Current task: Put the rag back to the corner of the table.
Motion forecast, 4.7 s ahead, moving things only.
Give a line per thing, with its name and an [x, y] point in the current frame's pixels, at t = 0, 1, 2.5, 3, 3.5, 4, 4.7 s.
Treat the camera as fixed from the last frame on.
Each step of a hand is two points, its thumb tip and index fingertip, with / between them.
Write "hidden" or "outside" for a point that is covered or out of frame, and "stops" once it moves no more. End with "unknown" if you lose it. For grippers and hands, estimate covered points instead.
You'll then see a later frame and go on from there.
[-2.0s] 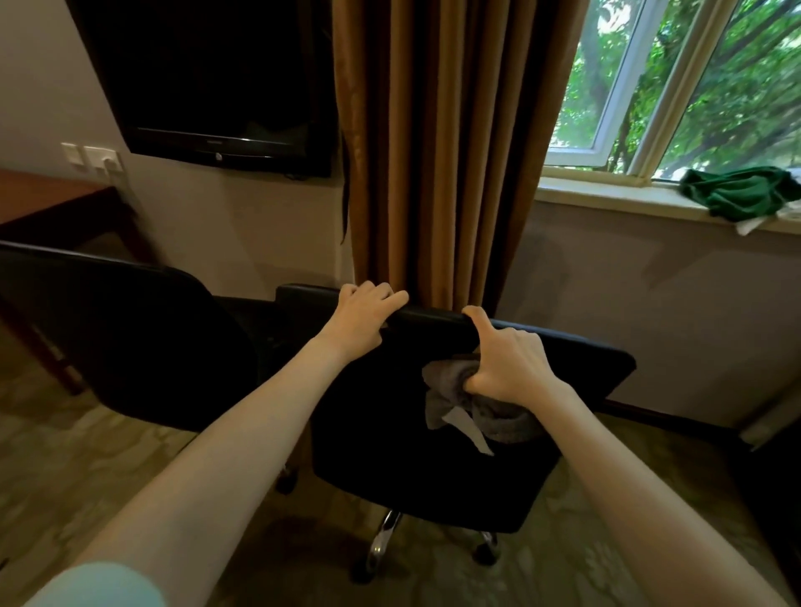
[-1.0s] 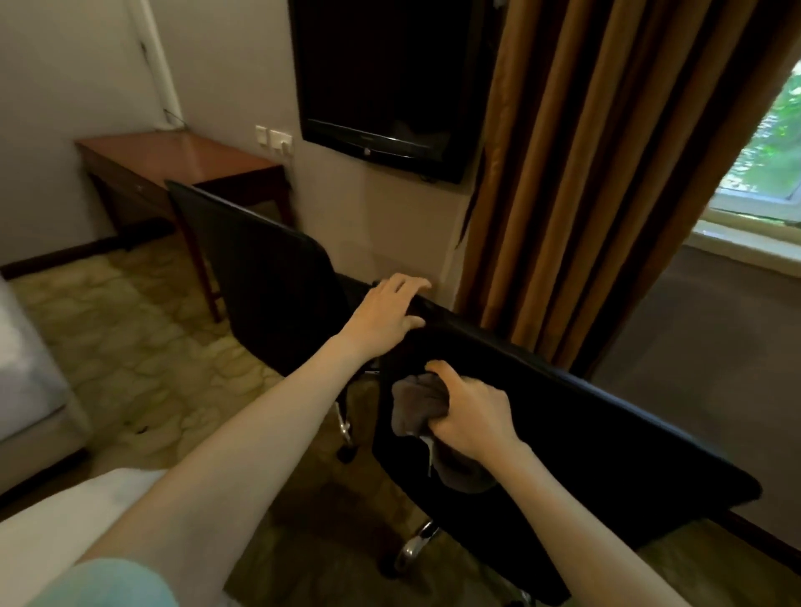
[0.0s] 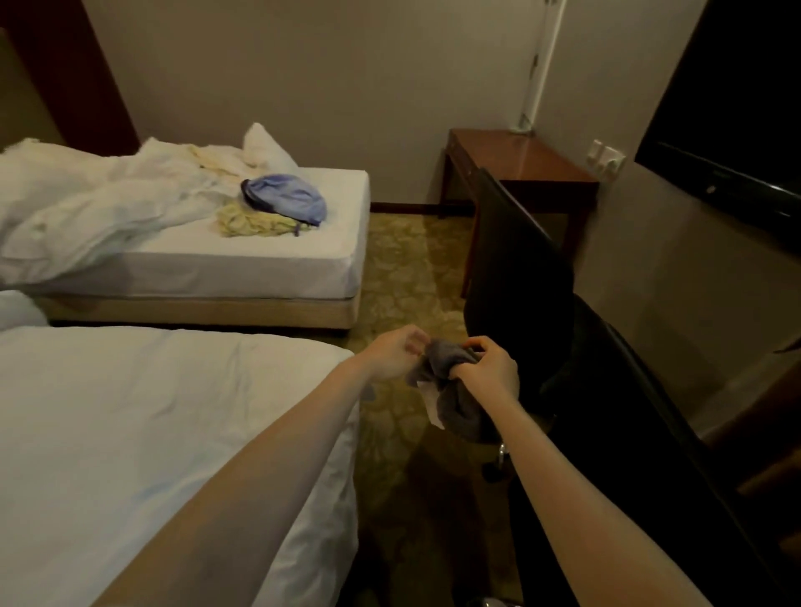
gray rag with white tag: [453, 388] [400, 253] [418, 170] [409, 149] [421, 138] [425, 126] [416, 115]
left hand: [419, 352]/[426, 343] [376, 226]/[376, 228] [406, 153]/[404, 157] [399, 134]/[399, 138] [412, 123]/[412, 128] [417, 113]/[417, 118] [410, 103]/[412, 108]
right hand: [451, 363]/[460, 347] [394, 237]/[401, 232] [415, 161]/[420, 159] [407, 141]/[411, 140] [419, 130]/[423, 129] [422, 120]/[426, 118] [415, 108]/[418, 107]

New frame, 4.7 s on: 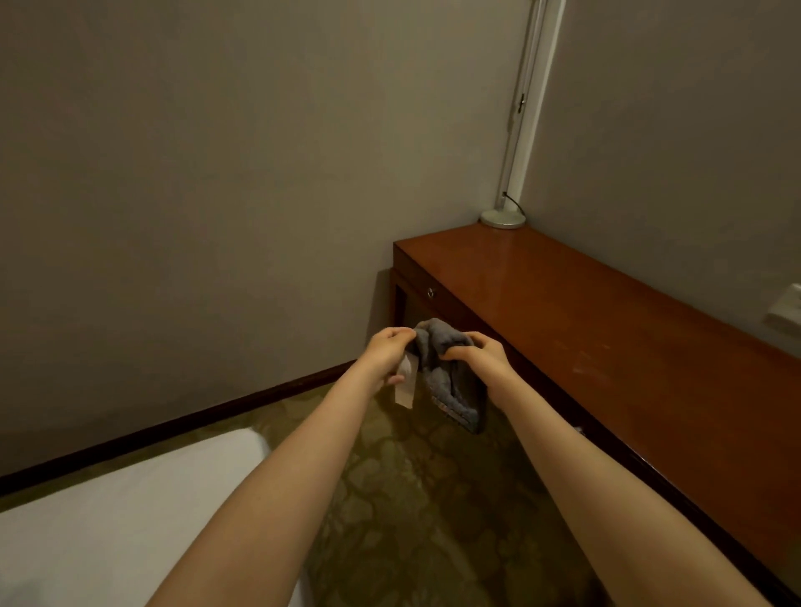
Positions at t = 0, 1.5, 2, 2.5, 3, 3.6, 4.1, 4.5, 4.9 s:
gray rag with white tag: [449, 373] [462, 269] [467, 275] [485, 302] [511, 324] [558, 343] [582, 358] [656, 399] [579, 332]
left hand: [411, 329]/[412, 331] [436, 253]/[449, 249] [463, 255]/[464, 253] [476, 283]/[484, 291] [524, 291]/[524, 309] [563, 322]/[557, 322] [585, 340]/[591, 337] [656, 386]/[666, 381] [581, 321]/[586, 318]
right hand: [438, 353]/[445, 338] [484, 252]/[474, 253] [485, 258]/[475, 261] [516, 282]/[507, 285] [538, 308]/[525, 304] [563, 325]/[593, 330] [592, 351]/[604, 342] [670, 397]/[687, 391] [592, 322]/[599, 312]

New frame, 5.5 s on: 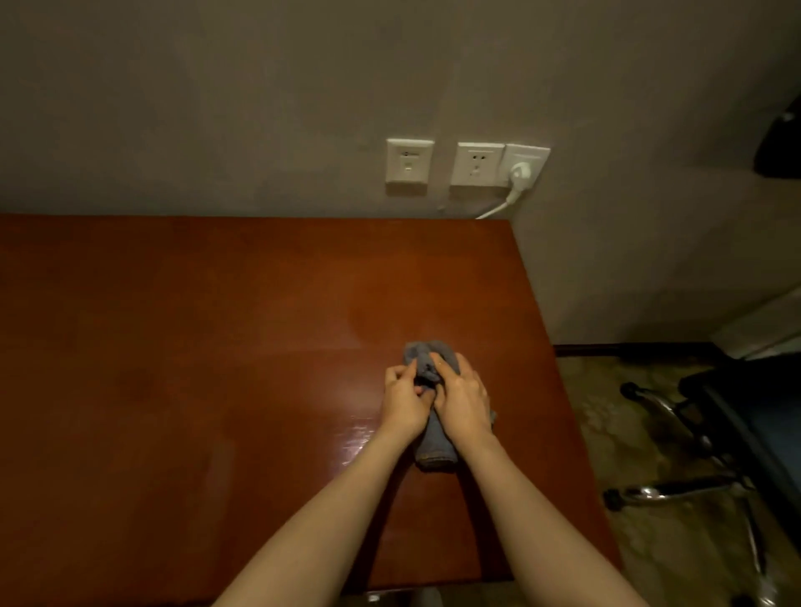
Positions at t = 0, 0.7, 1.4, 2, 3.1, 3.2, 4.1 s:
gray rag with white tag: [432, 400] [669, 440] [341, 403] outside outside outside outside
left hand: [423, 390]/[416, 359] [617, 442]/[599, 410] [307, 372]/[286, 381] outside outside outside outside
right hand: [439, 380]/[434, 347] [687, 418]/[683, 385] [335, 371]/[336, 332] outside outside outside outside

